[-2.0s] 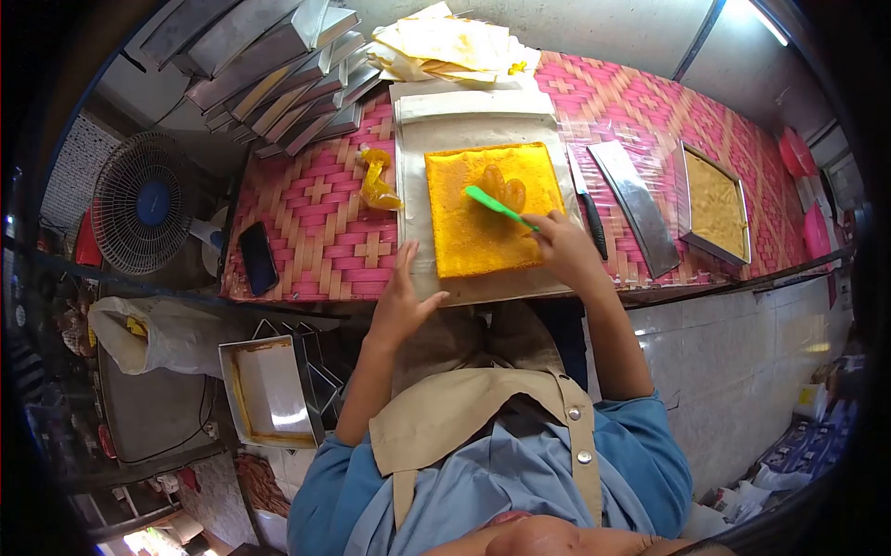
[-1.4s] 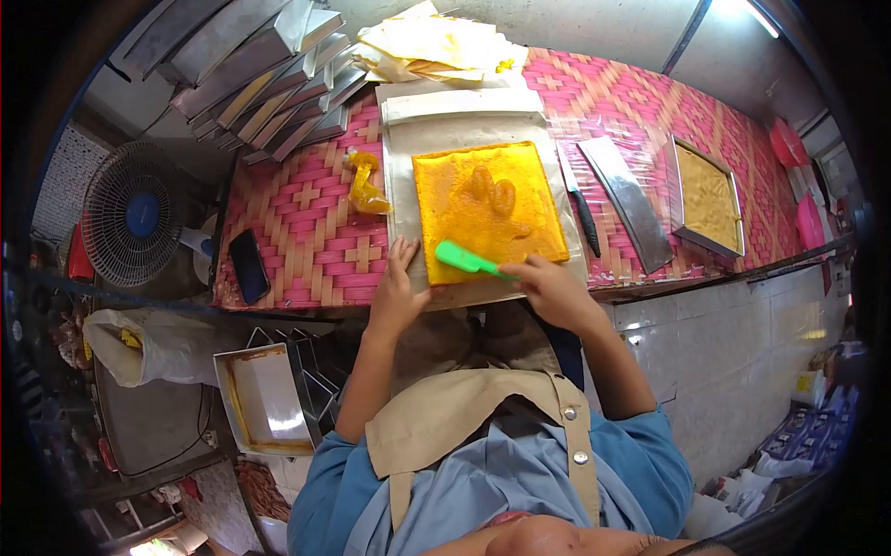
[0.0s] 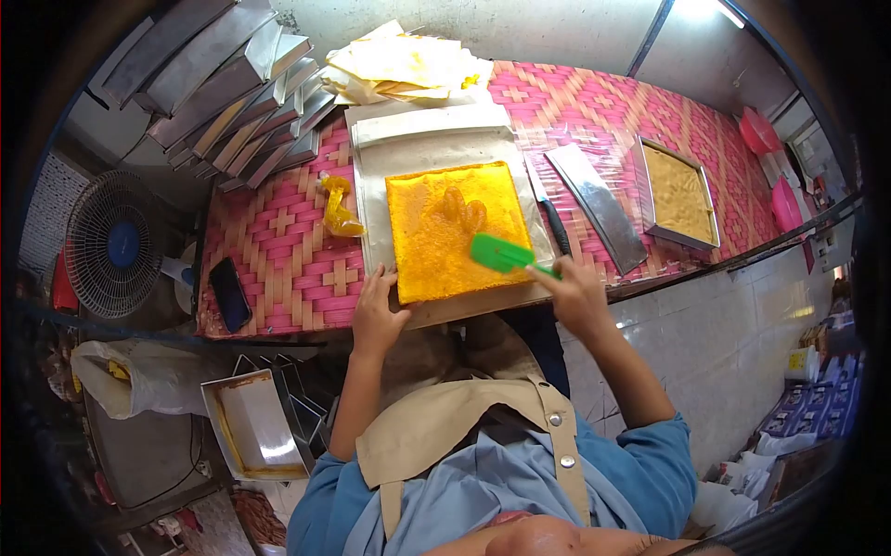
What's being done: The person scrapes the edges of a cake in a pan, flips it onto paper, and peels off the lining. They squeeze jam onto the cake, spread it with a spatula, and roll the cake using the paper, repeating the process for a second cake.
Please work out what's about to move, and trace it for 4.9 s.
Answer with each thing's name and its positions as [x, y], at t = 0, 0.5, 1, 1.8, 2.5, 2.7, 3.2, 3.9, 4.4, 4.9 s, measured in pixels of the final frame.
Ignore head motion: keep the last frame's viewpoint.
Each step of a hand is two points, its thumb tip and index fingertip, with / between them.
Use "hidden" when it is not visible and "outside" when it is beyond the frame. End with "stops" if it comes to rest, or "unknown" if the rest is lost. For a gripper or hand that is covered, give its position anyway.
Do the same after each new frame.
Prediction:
green plastic spatula: [515, 259] [524, 197] [521, 176] [437, 218] [422, 251] [441, 234] [460, 185] [511, 165] [458, 81] [450, 90]
left hand: [415, 303]/[395, 275] [415, 302]/[396, 281] [414, 301]/[396, 282] [414, 303]/[394, 281] [413, 303]/[394, 282] [411, 303]/[394, 282] [411, 303]/[394, 280] [414, 303]/[395, 280] [407, 334]/[397, 309] [407, 328]/[398, 305]
right hand: [559, 273]/[540, 262] [551, 226]/[537, 214] [544, 204]/[529, 188] [479, 241]/[470, 230] [477, 261]/[455, 253] [488, 238]/[461, 233] [506, 196]/[485, 185] [548, 189]/[530, 175] [487, 91]/[487, 98] [529, 247]/[538, 228]

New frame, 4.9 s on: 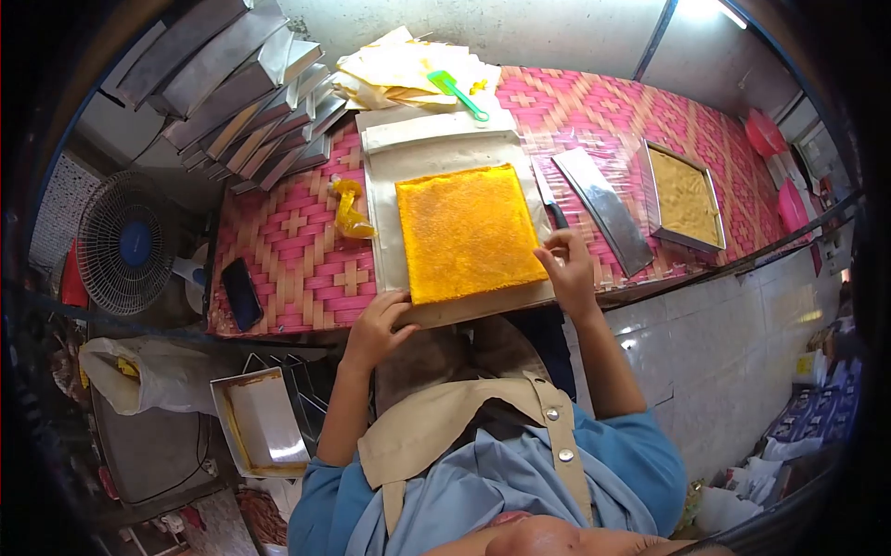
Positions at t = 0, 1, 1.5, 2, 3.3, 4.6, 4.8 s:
yellow sponge cake with jam: [469, 234] [465, 243] [466, 242] [466, 242] [479, 269] [461, 232] hidden
brown paper sheet: [461, 218] [459, 227] [458, 225] [459, 227] [469, 245] [460, 228] [461, 219]
left hand: [416, 328]/[407, 305] [397, 268]/[402, 256] [418, 315]/[402, 289] [408, 328]/[399, 304] [420, 333]/[411, 333] [397, 221]/[389, 224] [397, 208]/[389, 209]
right hand: [535, 249]/[545, 230] [530, 225]/[532, 215] [537, 295]/[552, 257] [546, 302]/[551, 274] [558, 312]/[564, 307] [523, 200]/[532, 203] [520, 185]/[529, 188]

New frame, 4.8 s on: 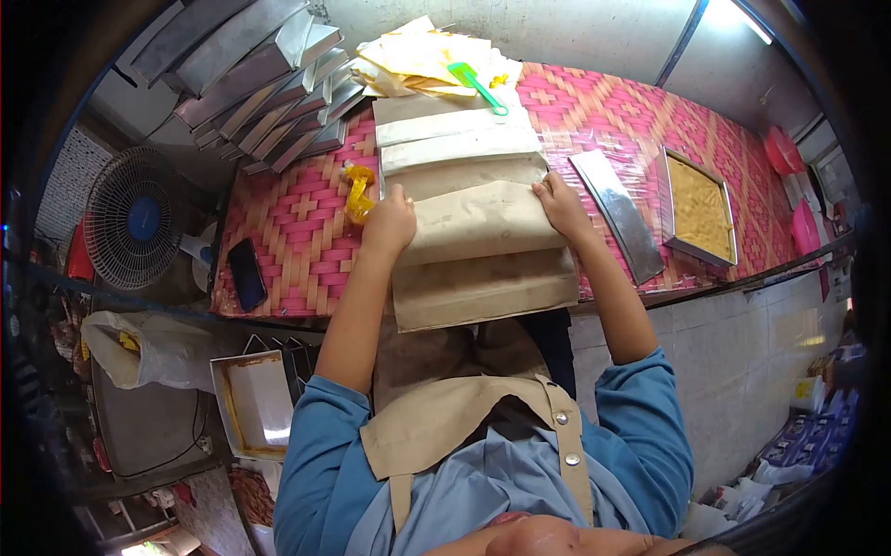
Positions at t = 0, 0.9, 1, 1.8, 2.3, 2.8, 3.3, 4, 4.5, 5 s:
brown paper sheet: [473, 213] [464, 170] [462, 175] [488, 257] [484, 271] [479, 283] [469, 216] [469, 200] [472, 199] [485, 245]
flat metal scraper: [618, 215] [618, 215] [618, 215] [616, 204] [606, 207] [620, 218] [545, 243] [483, 267] [531, 292] [582, 166]
left hand: [409, 197]/[400, 199] [441, 165]/[426, 137] [473, 265]/[470, 232] [483, 263]/[515, 210] [481, 282]/[473, 225] [395, 304]/[398, 294] [501, 335]/[511, 298] [484, 328]/[489, 317] [466, 134]/[456, 111] [475, 297]/[480, 286]
right hand: [535, 183]/[544, 187] [452, 186]/[455, 154] [445, 174]/[453, 157] [621, 235]/[636, 213] [622, 209]/[631, 209] [633, 223]/[641, 219] [583, 273]/[592, 264] [501, 272]/[501, 269] [564, 311]/[571, 305] [616, 206]/[624, 197]

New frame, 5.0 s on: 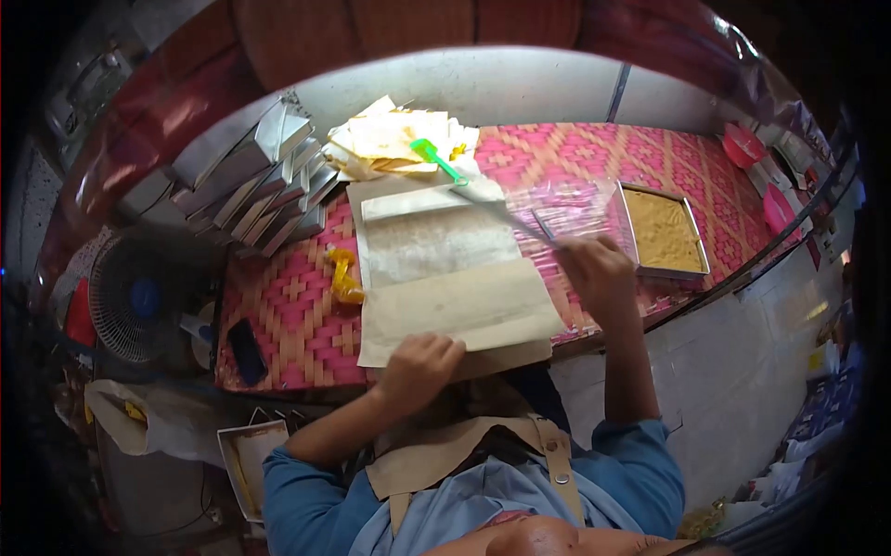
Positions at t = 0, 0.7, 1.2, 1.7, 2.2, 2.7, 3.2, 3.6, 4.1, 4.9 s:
brown paper sheet: [457, 309] [453, 306] [449, 285] [453, 280] [463, 288] [460, 340] [415, 353] [255, 398] hidden hidden
flat metal scraper: [525, 227] [458, 335] [455, 315] [468, 319] [484, 391] [584, 247] stops
black-handled knife: [544, 228] [544, 228] [544, 228] [544, 228] [544, 228] [544, 228] [544, 228] [544, 228] [544, 228] [539, 266]
left hand: [450, 356]/[453, 346] [478, 372]/[479, 352] [474, 360]/[479, 341] [468, 309]/[461, 282] [464, 304]/[454, 270] [489, 403]/[488, 374] [444, 390]/[456, 369] [413, 357]/[404, 314] [646, 364]/[735, 320] [463, 381]/[464, 342]
right hand: [559, 256]/[564, 247] [467, 339]/[460, 331] [461, 321]/[455, 313] [464, 325]/[457, 315] [523, 379]/[518, 375] [504, 274]/[511, 262] [448, 414]/[415, 374] [430, 522]/[361, 541] [761, 25]/outside [542, 276]/[560, 263]

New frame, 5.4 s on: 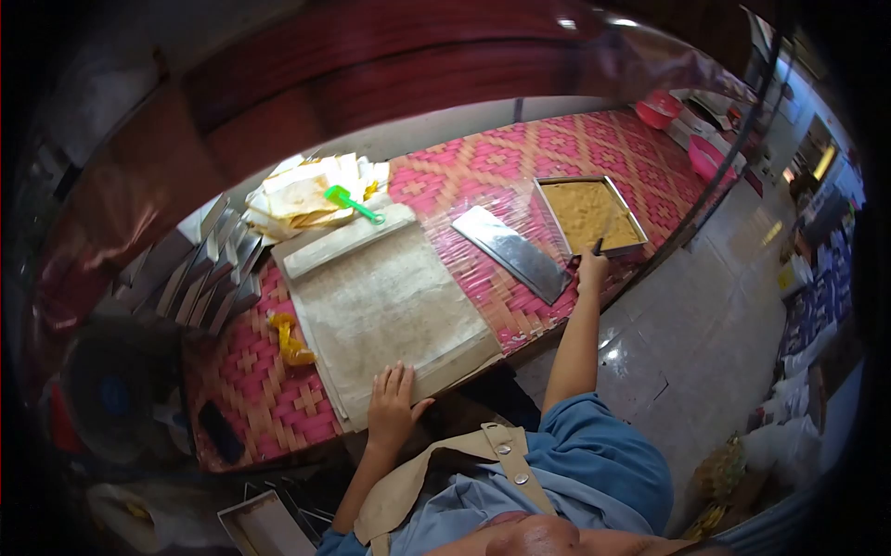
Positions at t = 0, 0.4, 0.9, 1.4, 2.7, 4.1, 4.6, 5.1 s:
black-handled knife: [601, 239] [582, 232] [427, 295] [345, 298] hidden hidden [462, 271] hidden
square metal baking pan: [589, 217] [493, 229] [400, 345] [403, 344] [400, 347] [404, 345] [401, 344] [359, 279]
plain golden sponge cake: [590, 217] [495, 228] [399, 348] [400, 348] [393, 351] [396, 353] [395, 350] [351, 306]
left hand: [432, 403]/[408, 368] [397, 385]/[365, 351] [359, 379]/[334, 356] [357, 376]/[342, 353] [354, 375]/[335, 358] [366, 387]/[347, 372] [335, 365]/[329, 354] [253, 325]/[258, 305]
right hand: [582, 245]/[584, 257] [555, 275]/[557, 269] [455, 307]/[446, 290] [364, 282]/[352, 289] [440, 390]/[431, 385] [313, 303]/[306, 302] [479, 291]/[475, 278] [443, 265]/[447, 259]

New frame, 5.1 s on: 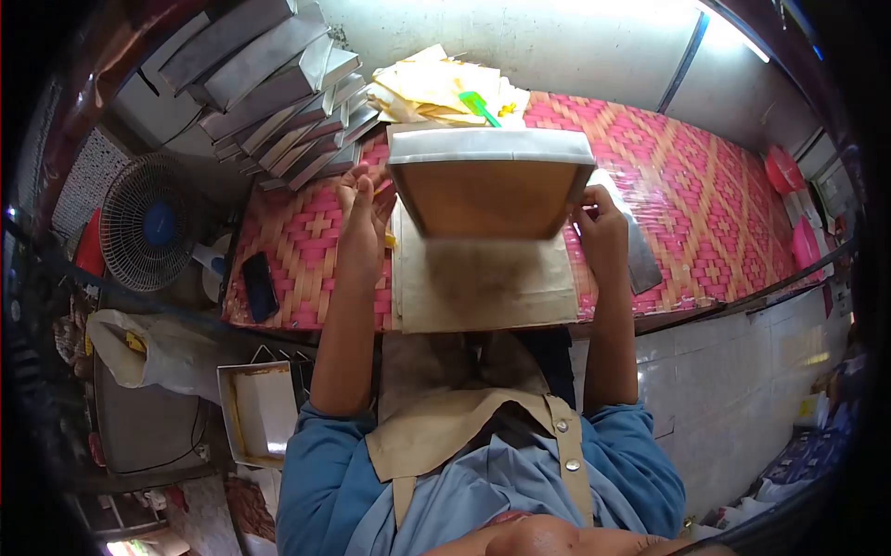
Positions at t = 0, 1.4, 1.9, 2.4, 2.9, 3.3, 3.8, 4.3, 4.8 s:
square metal baking pan: [490, 181] [487, 239] [467, 190] [206, 348] [247, 414] stops
plain golden sponge cake: [490, 199] [474, 247] stops
white cake lining paper: hidden hidden [438, 292] [438, 292] [438, 292] [438, 292] [432, 249] [426, 218] [495, 59]
left hand: [361, 182]/[369, 166] [396, 227]/[407, 217] [378, 263]/[356, 211] [215, 462]/[203, 447] [286, 459]/[281, 458] [290, 413]/[276, 413] [394, 274]/[390, 251] [410, 273]/[402, 251] [438, 283]/[412, 254]
right hand: [573, 205]/[577, 202] [560, 213]/[545, 214] [541, 226]/[559, 176] [403, 340]/[386, 255] [449, 289]/[442, 262] [454, 295]/[457, 293] [444, 305]/[448, 303] [497, 170]/[493, 175] outside/[496, 0]

